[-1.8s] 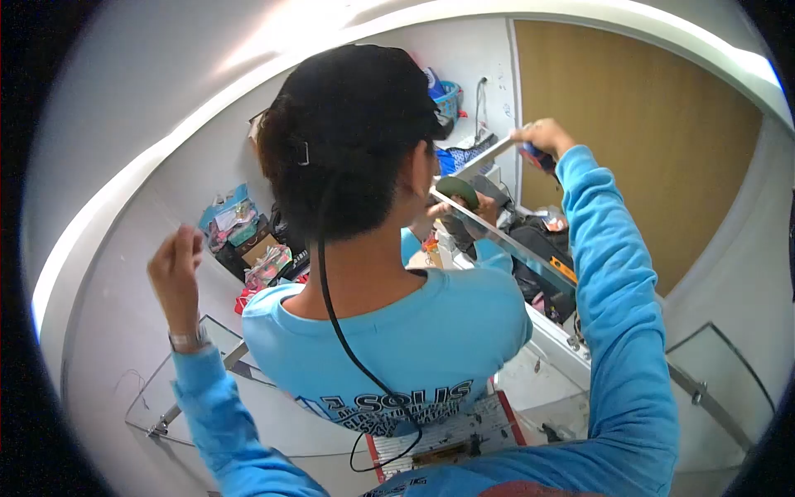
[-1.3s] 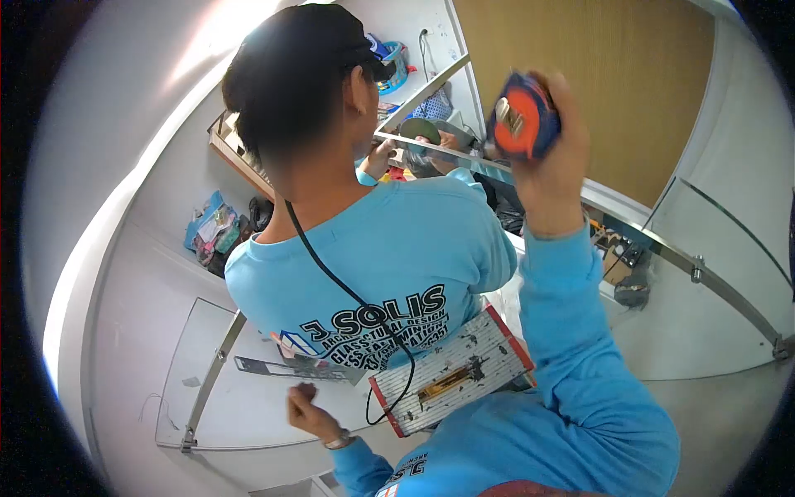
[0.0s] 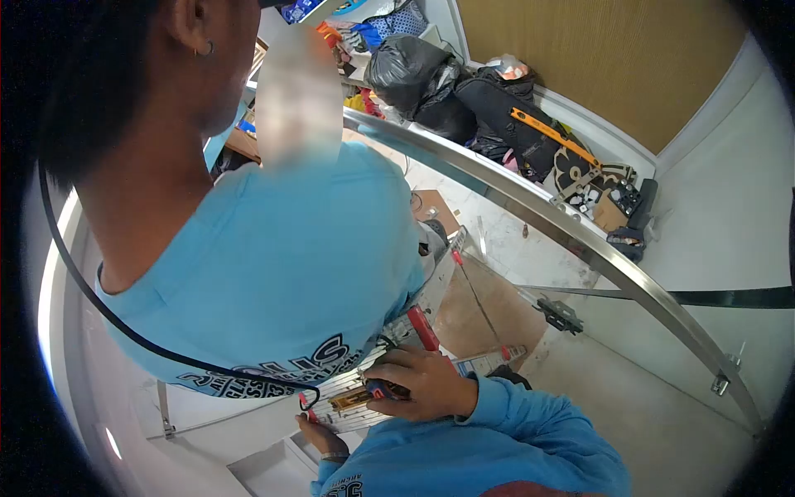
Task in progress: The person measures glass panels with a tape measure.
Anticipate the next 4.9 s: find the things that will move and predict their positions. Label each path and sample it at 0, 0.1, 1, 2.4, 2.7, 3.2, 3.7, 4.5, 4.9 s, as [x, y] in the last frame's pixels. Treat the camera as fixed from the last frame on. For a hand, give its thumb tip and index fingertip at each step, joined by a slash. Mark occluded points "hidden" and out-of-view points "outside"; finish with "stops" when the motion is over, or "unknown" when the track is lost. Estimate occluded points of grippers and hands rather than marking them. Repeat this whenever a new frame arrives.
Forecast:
blue and orange tape measure: [386, 389] [387, 388] [387, 375] [386, 386] [383, 381] [383, 387] [382, 384] [388, 382] [368, 430]
right hand: [376, 404]/[371, 371] [376, 404]/[372, 370] [374, 387]/[379, 357] [371, 400]/[372, 368] [371, 395]/[370, 370] [361, 402]/[355, 382] [355, 399]/[352, 382] [366, 395]/[369, 378] [355, 447]/[337, 433]

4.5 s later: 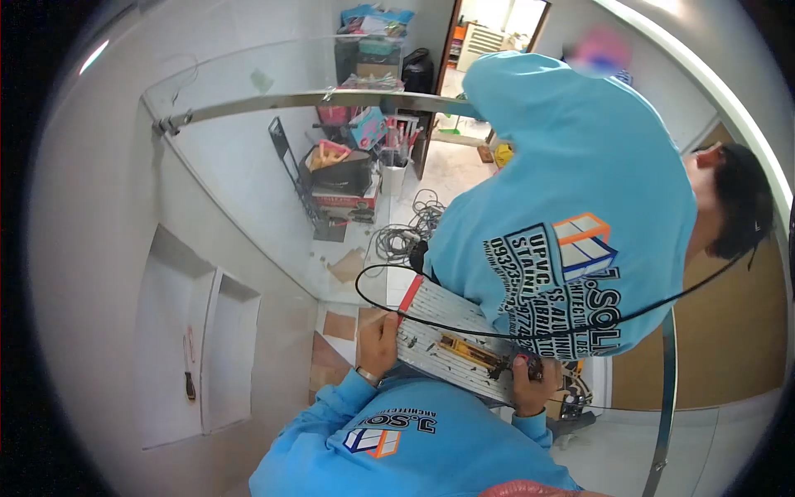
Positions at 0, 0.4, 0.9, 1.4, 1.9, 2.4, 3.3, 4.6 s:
blue and orange tape measure: [527, 365] [492, 385] [506, 381] [512, 371] stops
white marker with red end: [190, 345] [190, 345] [190, 345] [190, 345] [190, 345] [192, 325] [570, 472] [635, 291]
left hand: [391, 315]/[398, 323] [395, 316]/[397, 324] [398, 318]/[404, 318] [395, 320]/[396, 322] [202, 352]/[200, 350] [199, 339]/[197, 337] [513, 465]/[510, 450] [406, 339]/[404, 345]
right hand: [517, 361]/[533, 353] [477, 391]/[491, 370] [494, 381]/[511, 366] [507, 370]/[528, 352] [522, 352]/[540, 338] [564, 368]/[563, 355] [575, 492]/[547, 480] [633, 283]/[632, 280]

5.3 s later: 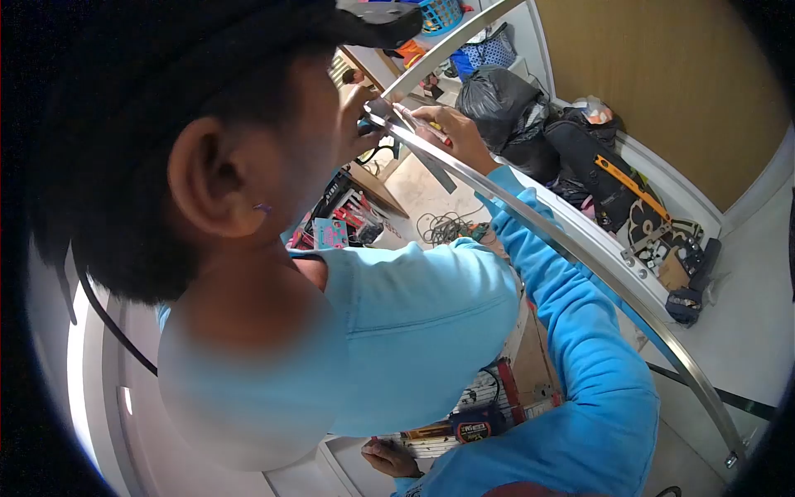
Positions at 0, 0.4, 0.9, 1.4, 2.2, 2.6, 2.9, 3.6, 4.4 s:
blue and orange tape measure: [476, 425] [476, 425] [476, 425] [476, 425] [476, 425] [476, 425] [456, 422] [524, 465] [493, 494]
white marker with red end: [425, 127] [424, 123] [490, 168] [601, 321] [505, 489] [504, 488] [417, 449] [400, 461] hidden
left hand: [370, 449]/[380, 445] [369, 446]/[379, 441] [370, 447]/[381, 445] [377, 470]/[387, 458] [457, 476]/[456, 465] [465, 492]/[464, 484] [403, 465]/[401, 456] [413, 453]/[407, 449] [425, 459]/[417, 457]
right hand: [419, 133]/[418, 113] [424, 136]/[423, 118] [486, 173]/[485, 158] [600, 316]/[597, 306] [509, 482]/[512, 482] [486, 480]/[485, 481] [467, 458]/[442, 433] outside/[487, 459] outside

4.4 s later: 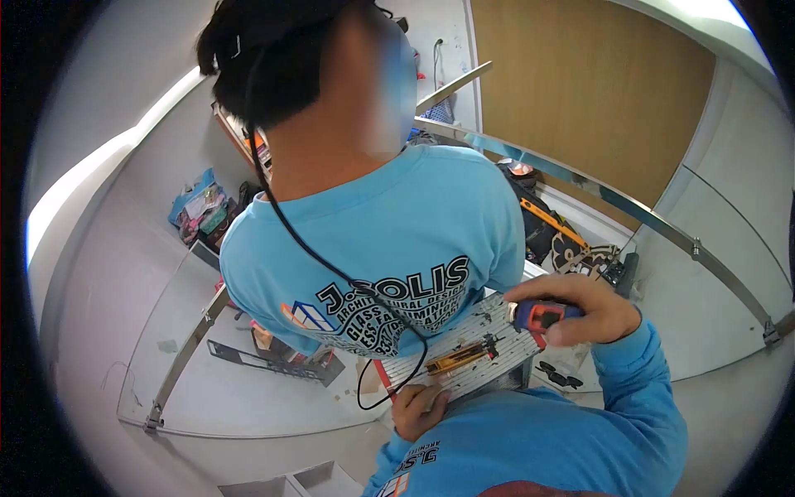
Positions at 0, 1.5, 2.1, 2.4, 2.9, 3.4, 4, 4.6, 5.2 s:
blue and orange tape measure: [544, 316] [434, 59] hidden hidden hidden hidden [430, 86] [425, 77] [409, 64]
left hand: [444, 394]/[437, 388] [261, 148]/[263, 169] [252, 133]/[258, 150] [131, 189]/[143, 196] [118, 338]/[123, 335] [156, 348]/[162, 347] [163, 356]/[169, 358] [166, 365]/[171, 368] [165, 364]/[171, 367]
right hand: [550, 344]/[512, 298] [412, 65]/[410, 69] [345, 92]/[341, 94] [364, 77]/[360, 78] [333, 81]/[329, 82] [340, 79]/[335, 80] [434, 92]/[421, 88] [420, 96]/[416, 94] [406, 90]/[405, 90]

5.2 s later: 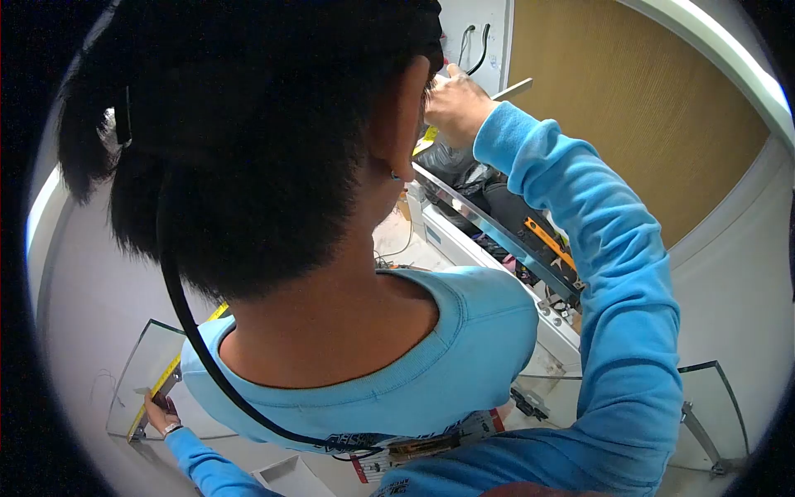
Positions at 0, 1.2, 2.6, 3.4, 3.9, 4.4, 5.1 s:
blue and orange tape measure: [447, 77] [493, 131] [548, 448] [463, 411] [466, 425] stops
white marker with red end: hidden hidden [389, 456] [392, 457] [391, 472] [486, 492] [719, 249]
left hand: [145, 388]/[151, 390] [112, 392]/[122, 394] [350, 467]/[349, 464] [395, 465]/[388, 457] [372, 489]/[374, 480] outside [377, 453]/[376, 449]
right hand: [440, 119]/[438, 118] [485, 143]/[459, 125] outside/[523, 469] [448, 440]/[452, 417] [461, 456]/[459, 430] outside [726, 216]/[687, 228]

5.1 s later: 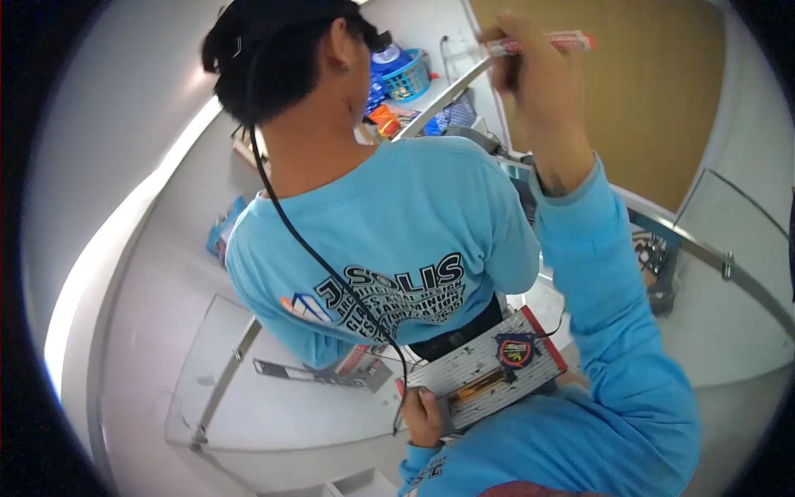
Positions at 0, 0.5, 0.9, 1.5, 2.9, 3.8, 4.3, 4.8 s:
white marker with red end: [537, 45] [422, 54] [407, 92] [414, 95] [444, 19] [591, 370] [563, 360] [562, 360]
right hand: [500, 24]/[491, 48] [409, 70]/[421, 76] [395, 106]/[396, 111] [398, 107]/[406, 115] [424, 25]/[433, 35] [592, 350]/[578, 340] [545, 363]/[548, 346] [546, 360]/[548, 350]

